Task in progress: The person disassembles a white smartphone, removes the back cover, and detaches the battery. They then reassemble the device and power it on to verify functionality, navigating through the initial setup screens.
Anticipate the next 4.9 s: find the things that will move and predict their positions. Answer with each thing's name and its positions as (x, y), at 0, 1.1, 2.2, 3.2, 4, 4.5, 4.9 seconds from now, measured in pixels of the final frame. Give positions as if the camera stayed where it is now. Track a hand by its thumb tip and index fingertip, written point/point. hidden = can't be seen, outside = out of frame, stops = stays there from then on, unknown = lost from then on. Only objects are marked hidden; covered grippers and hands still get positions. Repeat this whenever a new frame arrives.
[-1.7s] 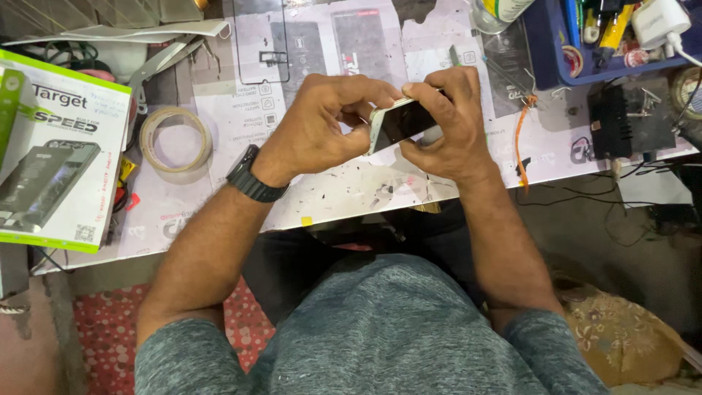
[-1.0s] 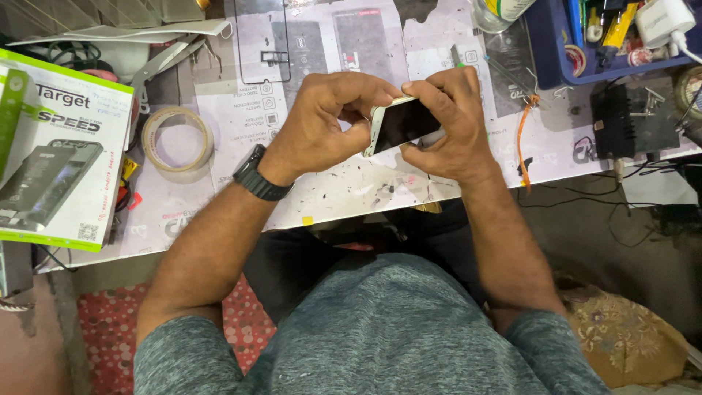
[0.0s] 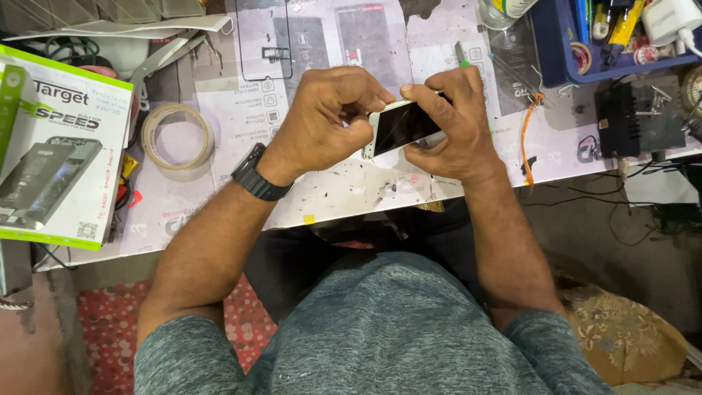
white smartphone: (404, 125) (412, 52) (399, 91) (381, 132) (395, 168) (390, 170) (401, 178)
left hand: (361, 120)/(376, 111) (364, 103)/(374, 95) (378, 146)/(384, 126) (398, 189)/(408, 188) (401, 190)/(405, 191) (399, 195)/(392, 191) (396, 179)/(410, 174)
right hand: (407, 139)/(405, 90) (420, 35)/outside (399, 70)/(392, 34) (376, 121)/(351, 102) (364, 95)/(358, 115) (368, 97)/(367, 118) (370, 91)/(371, 115)

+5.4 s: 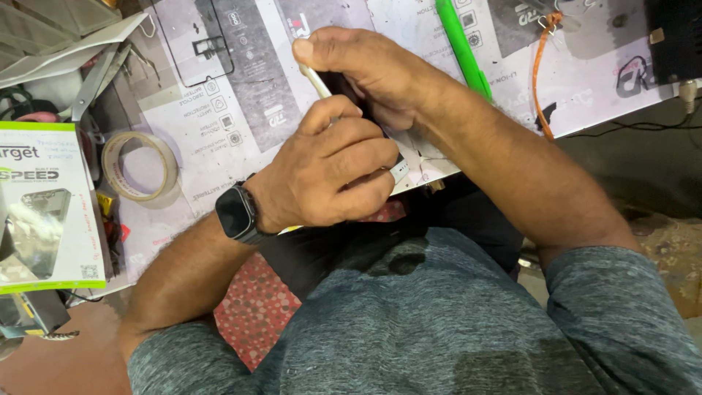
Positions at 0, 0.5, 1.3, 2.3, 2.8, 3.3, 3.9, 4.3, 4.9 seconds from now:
white smartphone: (338, 101) (337, 100) (347, 110) (350, 110) (341, 105) (347, 129) (347, 131) (345, 120) (321, 111)
left hand: (386, 175)/(382, 176) (390, 191)/(383, 184) (392, 200)/(386, 199) (395, 198)/(390, 201) (386, 183)/(361, 166) (364, 153)/(334, 135) (343, 137)/(317, 128) (295, 102)/(291, 102) (289, 98)/(253, 93)
right hand: (302, 41)/(316, 69) (301, 48)/(324, 76) (305, 64)/(304, 84) (301, 61)/(308, 84) (297, 24)/(311, 53) (297, 33)/(287, 60) (308, 57)/(290, 72) (313, 72)/(293, 63) (322, 124)/(273, 33)

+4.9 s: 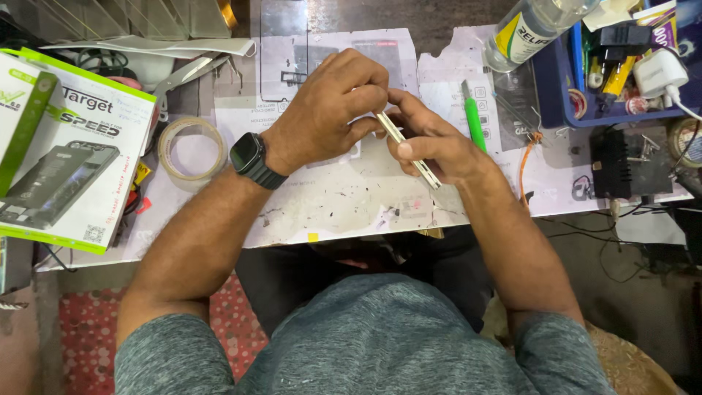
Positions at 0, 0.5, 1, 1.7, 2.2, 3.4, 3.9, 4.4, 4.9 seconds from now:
white smartphone: (401, 143) (402, 144) (397, 149) (399, 145) (410, 111) (394, 125) (390, 123) (386, 126) (386, 120)
left hand: (386, 125)/(377, 107) (384, 131)/(377, 106) (378, 117)/(367, 110) (378, 126)/(376, 104) (399, 166)/(402, 76) (388, 113)/(380, 39) (377, 111)/(388, 51) (350, 107)/(385, 60) (351, 109)/(387, 63)
right hand: (404, 148)/(377, 92) (408, 153)/(377, 96) (401, 147)/(372, 99) (401, 139)/(375, 101) (413, 113)/(419, 63) (391, 145)/(411, 73) (384, 150)/(395, 72) (380, 154)/(392, 77) (382, 153)/(394, 78)

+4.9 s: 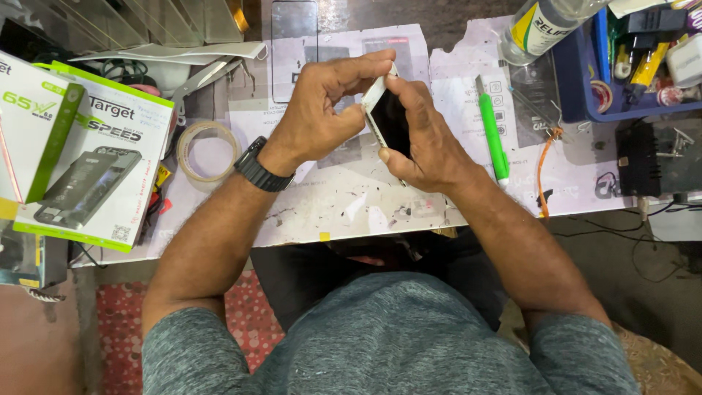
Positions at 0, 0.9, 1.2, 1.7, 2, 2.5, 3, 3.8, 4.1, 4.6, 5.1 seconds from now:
white smartphone: (389, 121) (384, 115) (389, 115) (390, 114) (395, 127) (398, 127) (398, 119) (403, 121) (405, 121) (432, 107) (425, 108)
phone back cover: hidden hidden hidden hidden (390, 129) (391, 128) (391, 121) (394, 122) (395, 123) (421, 108) (418, 107)
left hand: (354, 110)/(389, 63) (350, 105)/(388, 69) (353, 104)/(388, 59) (355, 101)/(383, 50) (378, 103)/(388, 54) (380, 101)/(390, 56) (379, 104)/(381, 49) (390, 99)/(379, 65) (392, 99)/(379, 68) (417, 163)/(407, 78) (397, 154)/(418, 101)
right hand: (386, 153)/(396, 78) (382, 149)/(396, 71) (383, 149)/(398, 73) (386, 143)/(397, 70) (398, 141)/(389, 72) (399, 137)/(392, 67) (405, 131)/(387, 69) (407, 122)/(390, 72) (409, 121)/(391, 75) (440, 95)/(435, 57) (438, 95)/(446, 64)

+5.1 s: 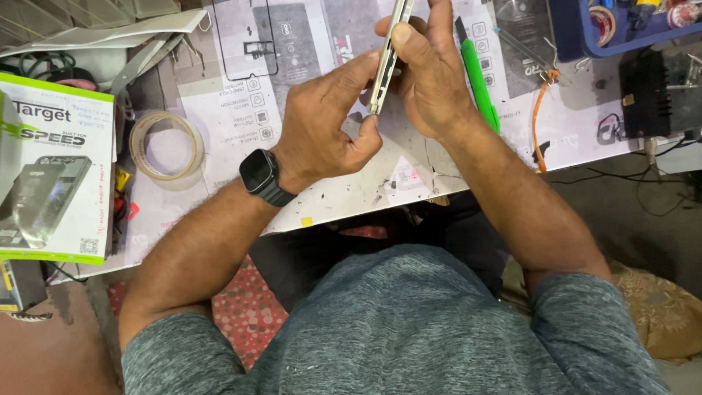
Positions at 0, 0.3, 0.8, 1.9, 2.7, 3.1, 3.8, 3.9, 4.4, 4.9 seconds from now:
white smartphone: (392, 53) (392, 51) (401, 42) (410, 27) (407, 25) (408, 40) (428, 68) (405, 112) (364, 123) (362, 130)
phone back cover: (384, 53) (384, 51) (388, 40) (356, 20) (346, 19) outside (251, 90) (249, 168) (250, 186) (237, 153)
left hand: (366, 114)/(378, 48) (359, 110)/(371, 46) (382, 106)/(368, 34) (339, 67)/(345, 31) (328, 56)/(338, 28) (270, 1)/outside (266, 76)/(269, 80) (273, 142)/(267, 141) (270, 138)/(282, 122) (288, 210)/(266, 196)
right hand: (406, 34)/outside (406, 34)/outside (414, 25)/outside (444, 5)/outside (433, 5)/outside (438, 14)/outside (445, 49)/outside (412, 95)/(414, 42) (396, 109)/(422, 97) (396, 124)/(409, 93)

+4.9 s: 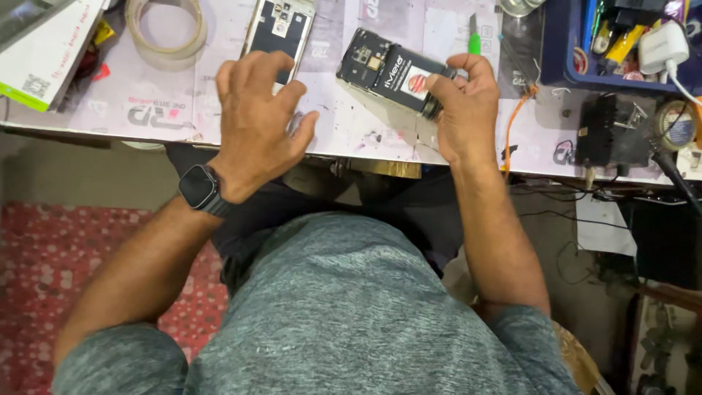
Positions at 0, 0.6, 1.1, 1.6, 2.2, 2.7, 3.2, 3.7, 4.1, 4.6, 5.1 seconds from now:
white smartphone: (397, 75) (384, 95) (378, 84) (354, 92) (356, 101) (347, 104) (348, 100) (346, 102) (348, 103) (349, 102) (351, 98)
left hand: (314, 116)/(301, 91) (294, 114)/(288, 103) (310, 115)/(300, 91) (354, 122)/(352, 97) (328, 126)/(345, 76) (336, 96)/(334, 91) (337, 92)/(331, 90) (337, 96)/(332, 89) (335, 98)/(334, 87) (337, 98)/(331, 89) (341, 98)/(331, 90)
right hand: (432, 77)/(449, 56) (412, 100)/(417, 86) (394, 115)/(396, 101) (382, 87)/(377, 104) (383, 94)/(375, 107) (370, 100)/(363, 105) (369, 94)/(358, 95) (372, 102)/(354, 94) (374, 94)/(357, 86) (376, 95)/(373, 105) (379, 91)/(371, 90)

